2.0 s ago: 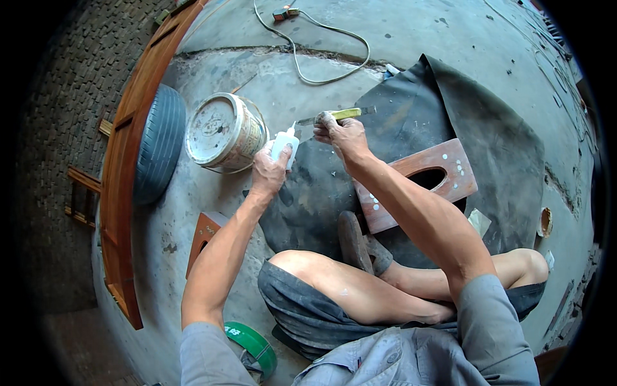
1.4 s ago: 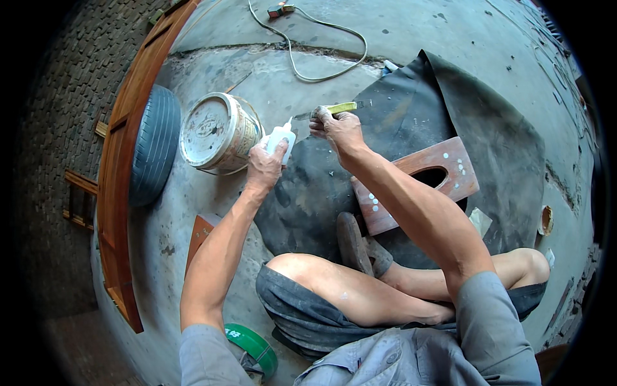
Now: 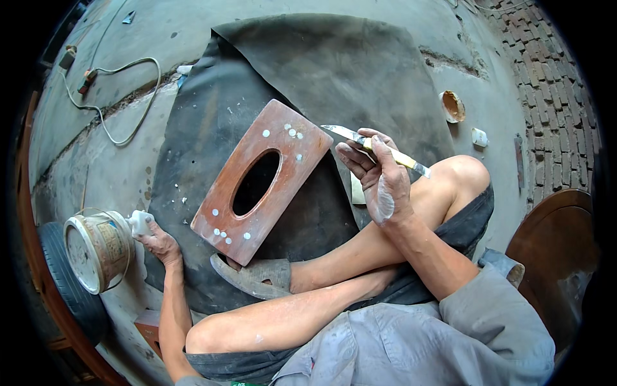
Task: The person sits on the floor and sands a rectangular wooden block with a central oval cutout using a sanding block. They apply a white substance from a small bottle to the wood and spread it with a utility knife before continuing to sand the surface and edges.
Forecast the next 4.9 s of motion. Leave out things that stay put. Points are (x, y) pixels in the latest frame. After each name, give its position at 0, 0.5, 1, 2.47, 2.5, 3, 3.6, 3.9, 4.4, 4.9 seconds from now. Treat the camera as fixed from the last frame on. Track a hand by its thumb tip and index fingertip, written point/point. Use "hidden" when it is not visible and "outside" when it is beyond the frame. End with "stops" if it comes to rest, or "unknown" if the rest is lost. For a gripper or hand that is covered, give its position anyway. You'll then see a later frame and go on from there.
yellow-handled knife: (378, 149) (374, 147) (373, 147) (359, 127) stops
right hand: (378, 138)/(362, 132) (370, 136)/(356, 131) (367, 136)/(353, 131) (349, 117)/(336, 113) (349, 117)/(336, 113) (346, 118)/(334, 113) (353, 117)/(339, 113) (353, 117)/(339, 113) (347, 119)/(334, 114) (347, 119)/(333, 116)

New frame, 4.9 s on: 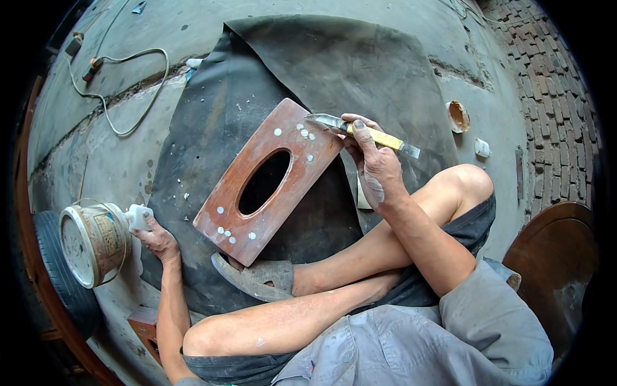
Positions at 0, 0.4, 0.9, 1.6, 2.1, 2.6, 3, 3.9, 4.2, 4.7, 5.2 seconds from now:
small white glue bottle: (139, 216) (138, 216) (138, 217) (140, 214) (142, 212) (142, 212) (142, 213) (120, 224) (123, 222) (121, 217) (147, 217)
yellow-handled knife: (366, 132) (366, 133) (366, 134) (312, 160) (289, 163) (284, 177) (288, 189) (149, 146) (149, 155) (153, 154) (326, 103)
left hand: (145, 214)/(131, 214) (145, 214)/(132, 215) (145, 214)/(131, 215) (147, 211)/(136, 212) (148, 209)/(137, 209) (149, 210)/(137, 209) (149, 210)/(137, 210) (123, 225)/(125, 220) (123, 221)/(127, 218) (123, 217)/(125, 216) (153, 218)/(143, 217)
right hand: (358, 123)/(344, 119) (357, 123)/(342, 120) (355, 124)/(342, 118) (334, 161)/(305, 125) (312, 169)/(291, 130) (306, 172)/(293, 133) (299, 192)/(286, 159) (135, 143)/(141, 162) (137, 160)/(140, 174) (139, 164)/(143, 174) (317, 94)/(296, 101)

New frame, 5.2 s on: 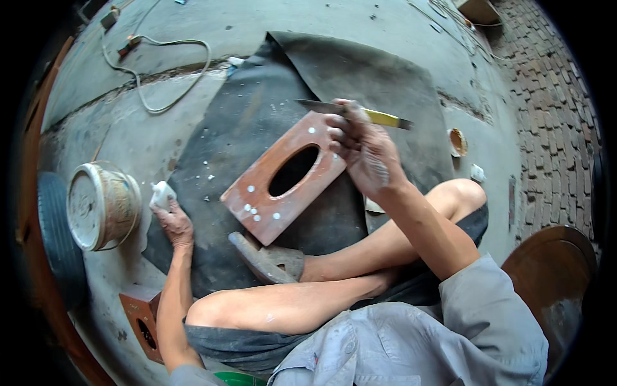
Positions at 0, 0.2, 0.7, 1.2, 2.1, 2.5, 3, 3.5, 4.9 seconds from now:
yellow-handled knife: (359, 113) (393, 151) (371, 148) (369, 147) (370, 147) (370, 147) (368, 147) (368, 147) (432, 119)
right hand: (354, 105)/(335, 108) (389, 139)/(378, 133) (361, 137)/(352, 132) (359, 136)/(350, 131) (358, 137)/(351, 130) (358, 136)/(350, 130) (355, 137)/(347, 131) (352, 138)/(345, 132) (435, 100)/(413, 101)

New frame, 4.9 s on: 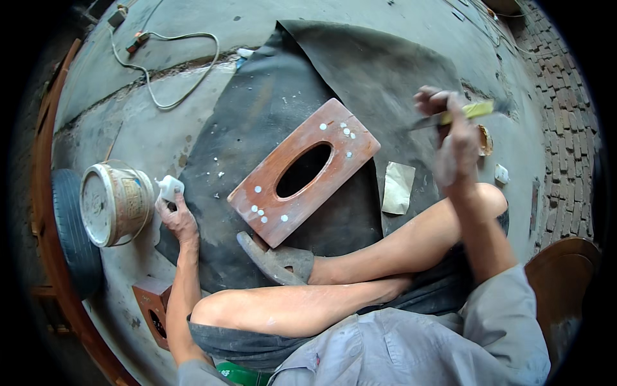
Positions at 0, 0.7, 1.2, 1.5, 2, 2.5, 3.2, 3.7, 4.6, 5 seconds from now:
small white glue bottle: (170, 188) (159, 167) stops
wooden tissue box with white dots: (304, 172) (304, 172) (304, 172) (310, 164) (252, 91) (245, 94) (249, 93) stops
carved wooden tissue box: (152, 311) (152, 311) (152, 311) (152, 311) (152, 311) (152, 311) (152, 311) (152, 311) (164, 311) (117, 310)
pale sandpaper piece: (397, 188) (397, 188) (397, 188) (397, 188) (397, 188) (384, 195) (387, 202) (375, 186) (372, 200) (389, 190)
left hand: (178, 186)/(167, 185) (167, 174)/(154, 173) (254, 211)/(220, 172) (284, 171)/(261, 154) (245, 103)/(227, 114) (294, 126)/(261, 102) (305, 136)/(267, 105) (360, 149)/(337, 138) (176, 317)/(156, 313) (144, 345)/(125, 338)
right hand: (461, 93)/(437, 94) (484, 199)/(486, 193) (497, 175)/(496, 168) (418, 155)/(414, 147) (388, 167)/(387, 164) (392, 192)/(395, 165) (389, 186)/(391, 178) (383, 156)/(384, 156) (385, 191)/(367, 182) (399, 182)/(372, 173)

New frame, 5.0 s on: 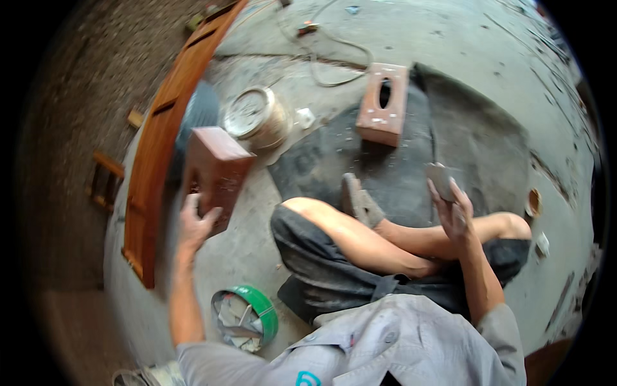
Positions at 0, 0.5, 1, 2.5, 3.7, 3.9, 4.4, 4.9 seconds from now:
carved wooden tissue box: (216, 178) (450, 154) (437, 169) (439, 170) (442, 167) (440, 168) stops
pale sandpaper piece: (444, 180) (535, 183) (473, 156) (462, 138) (455, 172) (470, 154) (458, 159) (448, 156)
left hand: (216, 210)/(204, 198) (441, 133)/(440, 143) (434, 177)/(417, 146) (424, 209)/(406, 159) (422, 207)/(407, 159) (422, 206)/(406, 159) (425, 207)/(408, 158) (424, 211)/(396, 178)
right hand: (452, 180)/(438, 173) (527, 182)/(520, 169) (470, 175)/(467, 148) (450, 167)/(455, 137) (451, 190)/(459, 162) (456, 183)/(465, 157) (457, 176)/(460, 147) (455, 169)/(441, 142)

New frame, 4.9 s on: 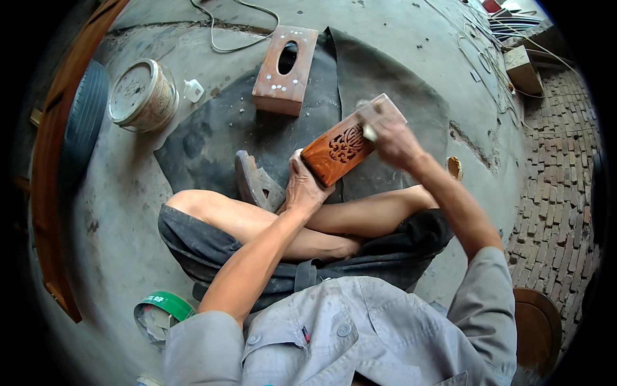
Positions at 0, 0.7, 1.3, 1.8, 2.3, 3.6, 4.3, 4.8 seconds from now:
carved wooden tissue box: (351, 141) (355, 142) (357, 140) (360, 143) stops
pale sandpaper piece: (369, 128) (357, 134) (323, 191) (357, 147) (344, 173) (369, 163) (325, 193) (372, 131)
left hand: (335, 184)/(301, 149) (332, 185)/(299, 147) (328, 179)/(304, 149) (332, 185)/(308, 148) (328, 182)/(306, 147) (328, 184)/(304, 148) (321, 169)/(309, 148) (331, 182)/(309, 146)
right hand: (372, 139)/(357, 111) (358, 156)/(340, 127) (336, 198)/(317, 171) (356, 165)/(350, 134) (355, 178)/(348, 146) (359, 186)/(360, 154) (336, 195)/(328, 163) (361, 153)/(365, 122)

